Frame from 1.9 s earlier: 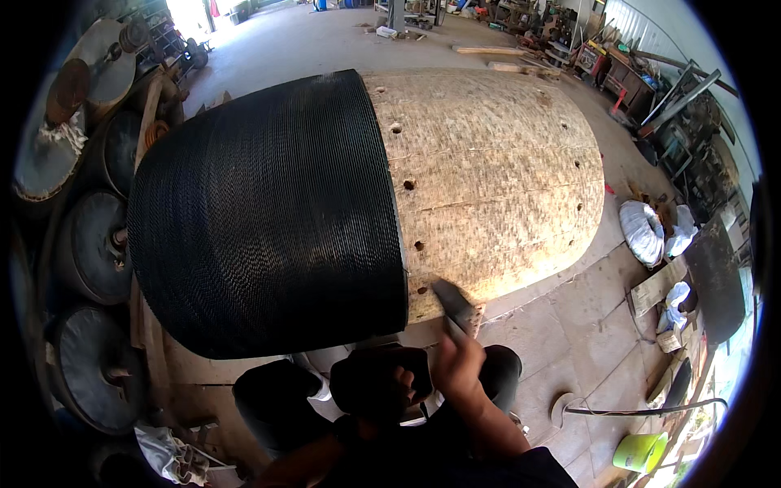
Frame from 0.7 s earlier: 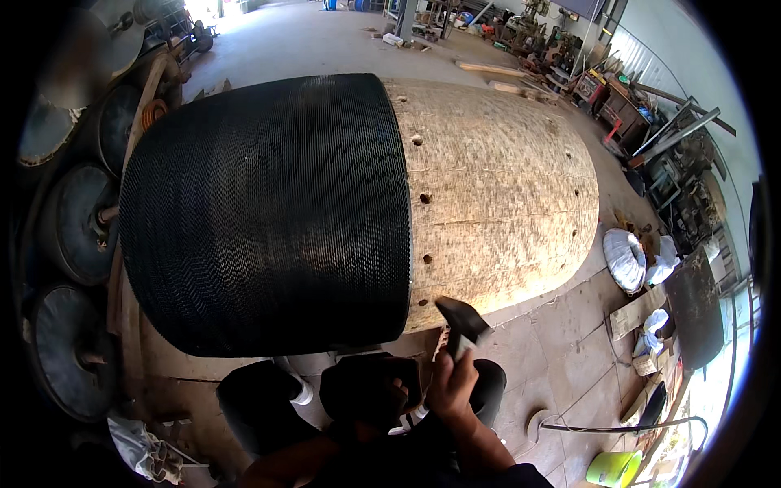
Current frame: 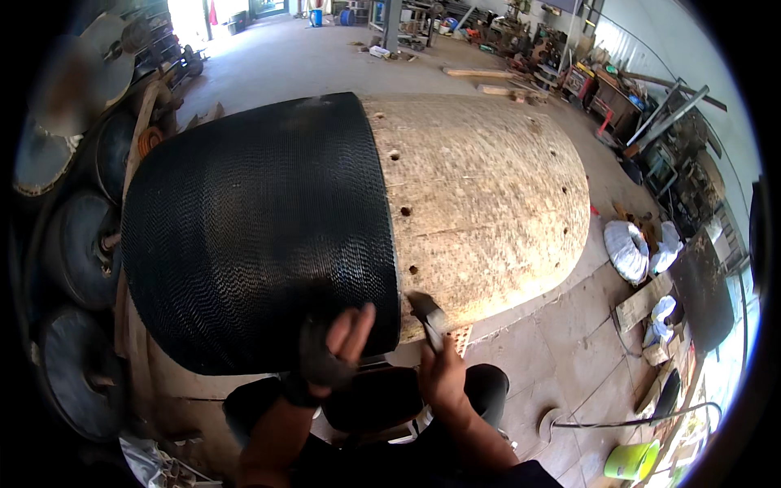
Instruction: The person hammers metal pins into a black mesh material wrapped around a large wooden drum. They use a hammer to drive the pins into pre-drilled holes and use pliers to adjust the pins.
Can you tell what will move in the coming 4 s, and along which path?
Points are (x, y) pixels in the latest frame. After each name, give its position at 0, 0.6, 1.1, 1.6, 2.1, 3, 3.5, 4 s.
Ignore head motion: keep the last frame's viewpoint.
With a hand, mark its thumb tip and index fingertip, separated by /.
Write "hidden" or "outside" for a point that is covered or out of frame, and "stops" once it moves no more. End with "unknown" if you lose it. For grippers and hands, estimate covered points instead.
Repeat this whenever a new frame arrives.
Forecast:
steel hammer: (431, 321) (443, 339) (435, 351) (430, 351) (451, 358) (428, 350) (501, 397) (436, 344)
large wooden drum half wrapped in black mesh: (364, 227) (370, 237) (375, 248) (375, 253) (370, 260) stops
left hand: (356, 325)/(368, 309) (319, 266)/(328, 253) (393, 343)/(407, 323) (404, 339)/(406, 308) (405, 367)/(396, 341) (412, 423)/(408, 411) (406, 404)/(400, 397) (349, 336)/(363, 329)
right hand: (426, 350)/(435, 343) (435, 368)/(442, 368) (432, 378)/(437, 383) (427, 379)/(435, 377) (438, 382)/(445, 371) (431, 377)/(432, 374) (453, 394)/(446, 393) (436, 376)/(440, 372)

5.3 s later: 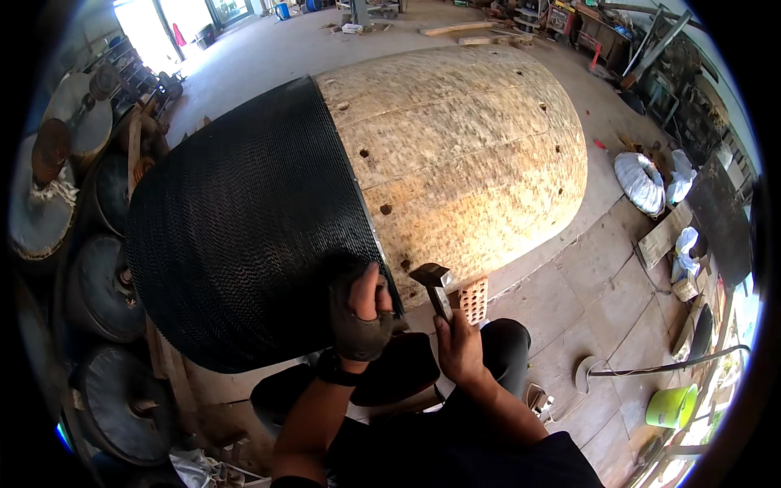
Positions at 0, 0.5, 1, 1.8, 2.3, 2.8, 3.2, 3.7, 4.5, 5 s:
steel hammer: (434, 288) (431, 296) (457, 304) (541, 360) (433, 294) (459, 304) (468, 306) (434, 304) (439, 315) (447, 313)
large wooden drum half wrapped in black mesh: (356, 198) (363, 201) (358, 206) (358, 206) (358, 206) (358, 206) (357, 204) (366, 213) (379, 230) (376, 242)
left hand: (377, 288)/(373, 259) (393, 286)/(383, 249) (404, 316)/(379, 285) (434, 377)/(433, 368) (432, 379)/(435, 371) (423, 360)/(418, 345) (337, 266)/(340, 252) (326, 257)/(331, 236) (407, 308)/(404, 278) (416, 324)/(401, 300)
right hand: (436, 322)/(447, 322) (432, 328)/(442, 322) (448, 331)/(453, 329) (460, 335)/(455, 333) (441, 327)/(450, 327) (454, 330)/(457, 328) (447, 325)/(451, 316) (438, 330)/(450, 330) (444, 345)/(452, 338) (453, 345)/(459, 338)

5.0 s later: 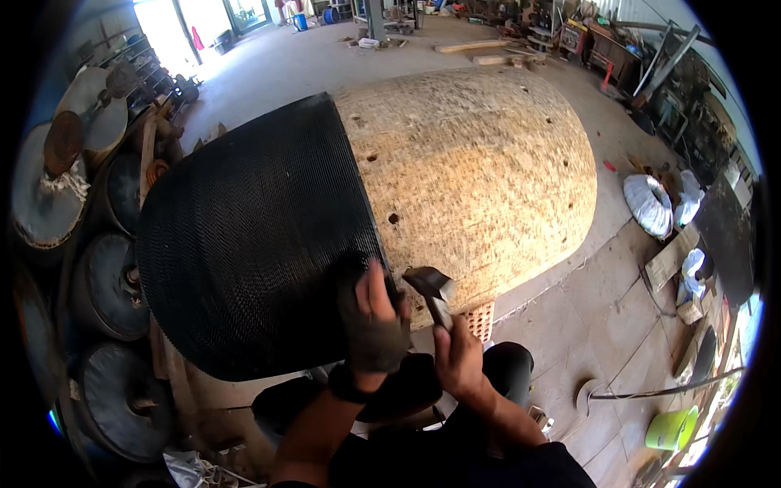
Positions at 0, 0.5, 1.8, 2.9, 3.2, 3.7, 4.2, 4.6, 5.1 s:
steel hammer: (434, 295) (442, 296) (473, 309) (438, 324) (440, 326) (443, 320) (454, 324) (442, 318) (468, 332)
large wooden drum half wrapped in black mesh: (365, 213) (365, 213) (365, 213) (379, 228) (383, 231) (385, 241) (384, 246) (379, 252) (379, 252)
left hand: (397, 303)/(379, 265) (434, 395)/(430, 384) (428, 382)/(424, 366) (400, 322)/(406, 305) (401, 324)/(404, 298) (413, 312)/(405, 285) (413, 311)/(405, 284) (439, 386)/(427, 363) (447, 404)/(444, 399)
right hand: (439, 332)/(447, 325) (437, 326)/(443, 326) (455, 337)/(456, 333) (441, 353)/(451, 350) (444, 356)/(454, 355) (442, 352)/(451, 348) (447, 352)/(456, 346) (450, 350)/(452, 345) (464, 360)/(458, 358)

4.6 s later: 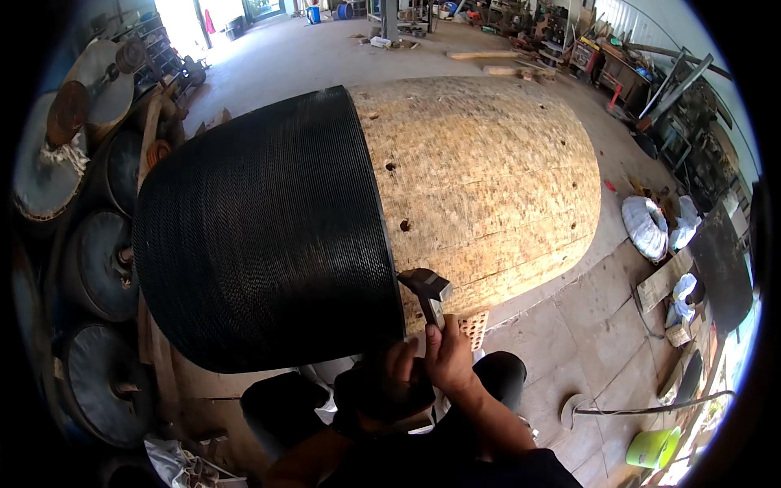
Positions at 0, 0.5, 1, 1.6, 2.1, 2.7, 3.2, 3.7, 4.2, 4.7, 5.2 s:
steel hammer: (428, 295) (457, 312) (515, 357) (480, 325) (432, 295) (518, 356) (441, 300) (433, 293) (424, 327) (434, 330) (441, 331)
large wooden drum half wrapped in black mesh: (367, 216) (367, 216) (367, 216) (367, 216) (360, 218) (357, 216) (359, 215) (361, 213) (378, 224) (384, 230) (384, 235)
left hand: (420, 372)/(408, 344) (427, 397)/(424, 391) (426, 394)/(428, 385) (426, 384)/(419, 374) (353, 289)/(357, 271) (354, 278)/(361, 264) (346, 280)/(356, 263) (343, 275)/(355, 257) (341, 272)/(354, 251) (396, 324)/(399, 298) (405, 317)/(402, 286)
right hand: (435, 332)/(437, 327) (450, 342)/(443, 341) (455, 341)/(450, 340) (439, 334)/(440, 324) (435, 332)/(439, 326) (455, 342)/(456, 341) (439, 334)/(446, 330) (435, 329)/(445, 323) (427, 352)/(441, 349) (433, 361)/(445, 356) (435, 360)/(445, 351)

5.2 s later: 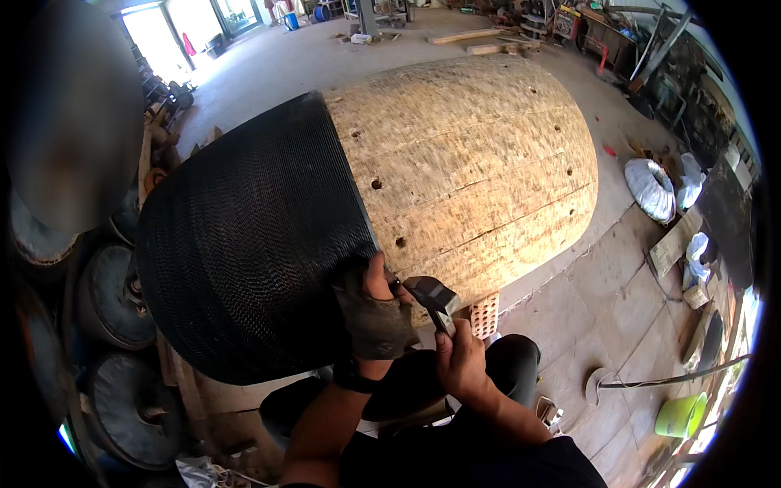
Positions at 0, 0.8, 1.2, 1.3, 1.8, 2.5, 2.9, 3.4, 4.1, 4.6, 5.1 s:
steel hammer: (436, 303) (443, 304) (477, 315) (457, 302) (434, 297) (441, 298) (454, 311) (434, 291) (441, 324) (440, 324) (450, 326)
large wooden drum half wrapped in black mesh: (364, 210) (357, 219) (357, 219) (357, 219) (357, 219) (351, 221) (353, 219) (354, 223) (379, 236) stops
left hand: (392, 290)/(381, 254) (438, 384)/(432, 358) (445, 392)/(443, 384) (443, 396)/(443, 391) (443, 384)/(440, 383) (343, 289)/(344, 282) (342, 281)/(347, 266) (337, 279)/(340, 263) (403, 327)/(402, 305) (403, 325)/(399, 294) (408, 318)/(397, 287)
right hand: (432, 334)/(443, 325) (447, 332)/(445, 322) (446, 339)/(448, 333) (438, 329)/(445, 324) (431, 336)/(441, 328) (441, 333)/(446, 330) (446, 342)/(450, 327) (436, 329)/(444, 319) (445, 353)/(456, 351) stops

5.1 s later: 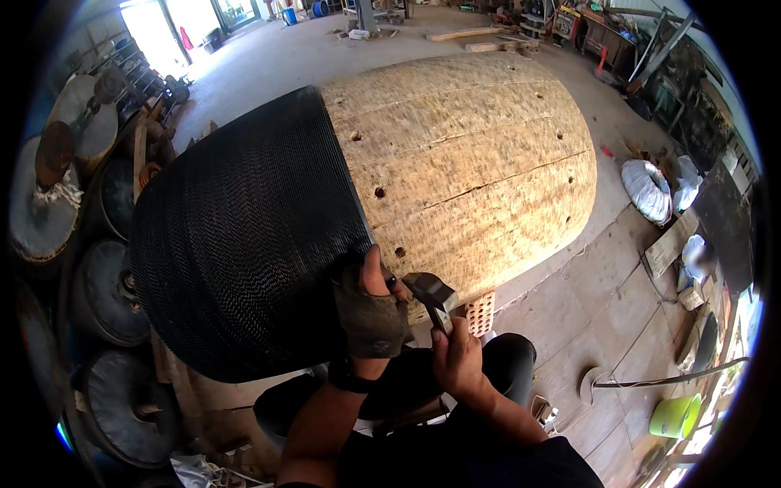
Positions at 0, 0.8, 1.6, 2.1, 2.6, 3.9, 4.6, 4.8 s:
steel hammer: (434, 300) (432, 295) (499, 330) (431, 294) (463, 331) (430, 318) (449, 329) (433, 318)
large wooden drum half wrapped in black mesh: (361, 206) (353, 215) (353, 215) (348, 217) (358, 223) (369, 235) (362, 240) (362, 240)
left hand: (388, 287)/(375, 248) (442, 386)/(439, 381) (405, 357)/(403, 341) (326, 291)/(333, 279) (321, 285)/(328, 275) (405, 318)/(390, 285) (440, 400)/(438, 385) (444, 396)/(442, 383)
right hand: (430, 331)/(442, 322) (434, 333)/(442, 325) (455, 342)/(452, 329) (435, 328)/(443, 321) (442, 338)/(444, 324) (439, 353)/(449, 342) (451, 356)/(453, 350) (444, 347)/(450, 344)

